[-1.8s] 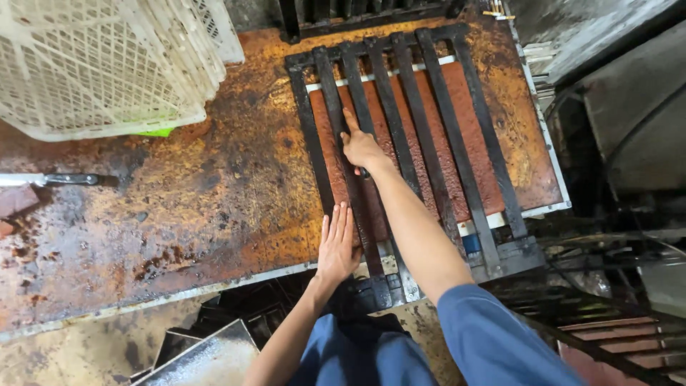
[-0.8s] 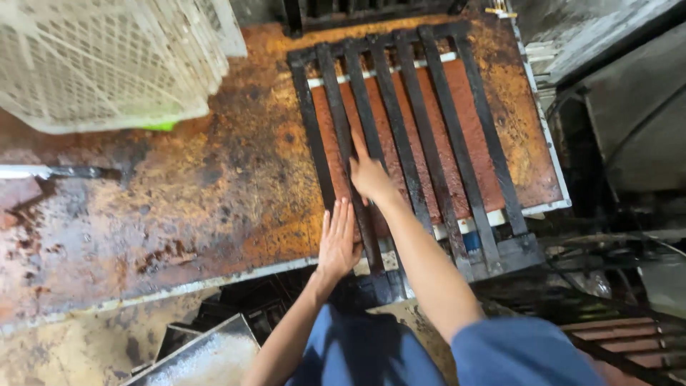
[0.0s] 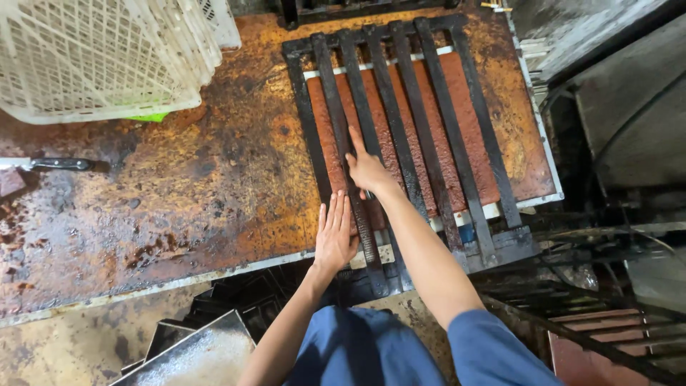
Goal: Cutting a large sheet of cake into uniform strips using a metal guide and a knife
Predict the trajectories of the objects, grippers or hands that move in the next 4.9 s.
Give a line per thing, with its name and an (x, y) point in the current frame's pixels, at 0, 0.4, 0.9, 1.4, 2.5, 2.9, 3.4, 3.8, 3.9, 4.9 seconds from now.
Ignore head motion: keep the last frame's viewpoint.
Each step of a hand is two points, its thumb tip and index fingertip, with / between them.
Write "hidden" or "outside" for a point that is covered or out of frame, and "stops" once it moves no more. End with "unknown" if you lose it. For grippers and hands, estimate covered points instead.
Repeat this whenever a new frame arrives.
long black-handled knife: (356, 163) (362, 191) (368, 215) (374, 219) (378, 237) (365, 187) (378, 231) (386, 271) (389, 290) (407, 325)
right hand: (347, 158)/(349, 129) (359, 201)/(359, 169) (360, 212)/(361, 179) (371, 233)/(381, 232) (371, 251)/(383, 256) (356, 193)/(370, 196) (371, 235)/(384, 239) (375, 267)/(385, 268) (380, 287)/(392, 291) (399, 319)/(406, 325)

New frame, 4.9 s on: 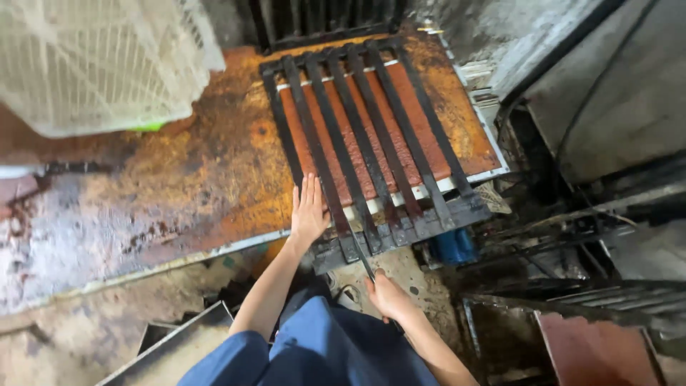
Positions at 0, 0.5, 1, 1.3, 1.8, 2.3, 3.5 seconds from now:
black metal guide with seven bars: (367, 146) (365, 144) (385, 64) (358, 28) outside stops
long black-handled knife: (366, 266) (456, 288) (490, 246) (475, 177) (467, 108) stops
brown cake sheet on white board: (363, 137) (363, 137) (363, 137) (363, 137) (363, 137) (350, 149) (354, 137)
left hand: (328, 213)/(317, 179) (346, 269)/(378, 232) (267, 60)/(322, 11) unknown
right hand: (364, 275)/(373, 283) (446, 302)/(445, 313) (473, 259)/(474, 259) (471, 189)/(478, 182) (445, 114)/(444, 104) (407, 86)/(410, 94) (407, 189)/(416, 194)

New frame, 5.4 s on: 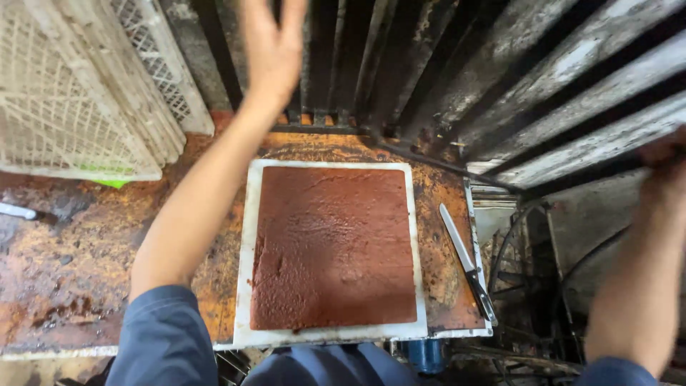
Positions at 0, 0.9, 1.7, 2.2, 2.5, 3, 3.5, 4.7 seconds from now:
black metal guide with six bars: (536, 91) (326, 270) (332, 266) stops
long black-handled knife: (467, 264) (467, 264) (467, 264) (453, 249) (403, 227) (384, 205) (381, 209) (384, 236)
right hand: (664, 120)/(680, 129) (431, 341)/(437, 349) (431, 334)/(443, 335) (448, 271)/(455, 266) (401, 244)/(407, 229) (382, 216)/(389, 197) (377, 218)/(386, 197) (378, 243)/(387, 220)

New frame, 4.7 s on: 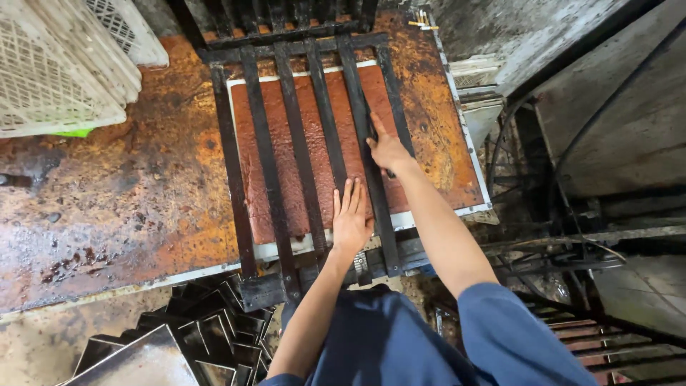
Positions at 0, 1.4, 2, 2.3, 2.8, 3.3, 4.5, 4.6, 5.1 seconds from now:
long black-handled knife: (371, 131) (378, 179) (381, 179) (379, 162) (383, 175) (387, 186) (402, 238) (399, 240) (415, 279)
right hand: (366, 138)/(371, 114) (369, 185)/(374, 155) (372, 178)/(379, 152) (373, 174)/(378, 148) (379, 185)/(390, 183) (383, 203)/(394, 210) (395, 254)/(406, 256) (395, 257)/(403, 262) (414, 299)/(423, 302)

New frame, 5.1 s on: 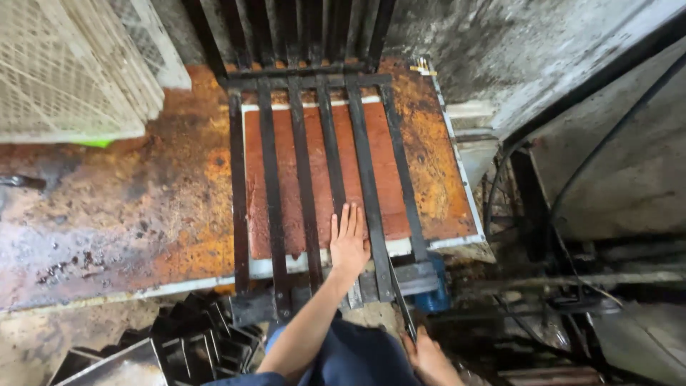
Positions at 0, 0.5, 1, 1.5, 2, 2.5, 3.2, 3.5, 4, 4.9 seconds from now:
long black-handled knife: (405, 313) (358, 163) (347, 144) (349, 153) (342, 158) (346, 166) (349, 199) (348, 192) (349, 207) (353, 243)
left hand: (365, 240)/(360, 209) (335, 262)/(331, 227) (338, 251)/(332, 217) (335, 251)/(331, 217) (337, 254)/(330, 217) (338, 251)/(331, 213) stops
right hand: (404, 334)/(413, 338) (352, 176)/(362, 177) (343, 151)/(360, 154) (342, 155)/(357, 166) (336, 167)/(350, 178) (339, 170)/(353, 181) (341, 202)/(357, 211) (343, 197)/(354, 202) (340, 211)/(351, 222) (344, 240)/(350, 272)

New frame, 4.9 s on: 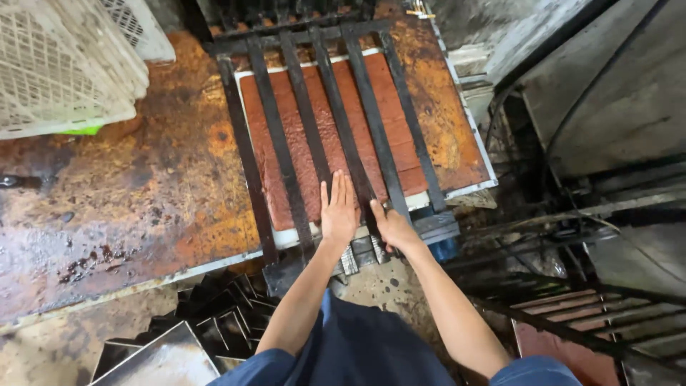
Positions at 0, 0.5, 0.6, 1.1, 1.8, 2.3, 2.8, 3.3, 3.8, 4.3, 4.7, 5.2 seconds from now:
long black-handled knife: (376, 204) (373, 199) (384, 231) (393, 267) (364, 206) (308, 95) (313, 125) (318, 127) (320, 141) (320, 138) (322, 139) (334, 179)
left hand: (357, 210)/(348, 177) (357, 211)/(348, 178) (358, 212)/(348, 178) (359, 209)/(347, 177) (325, 230)/(318, 197) (328, 228)/(314, 189) (326, 227)/(316, 189) (325, 228)/(315, 189) (325, 226)/(315, 187) stops
right hand: (369, 202)/(376, 232) (365, 200)/(374, 226) (375, 234)/(386, 259) (388, 272)/(397, 299) (361, 222)/(359, 242) (296, 97)/(314, 125) (302, 117)/(318, 135) (307, 120)/(318, 139) (314, 132)/(323, 155) (313, 132)/(321, 151) (313, 136)/(322, 158) (329, 173)/(334, 189)

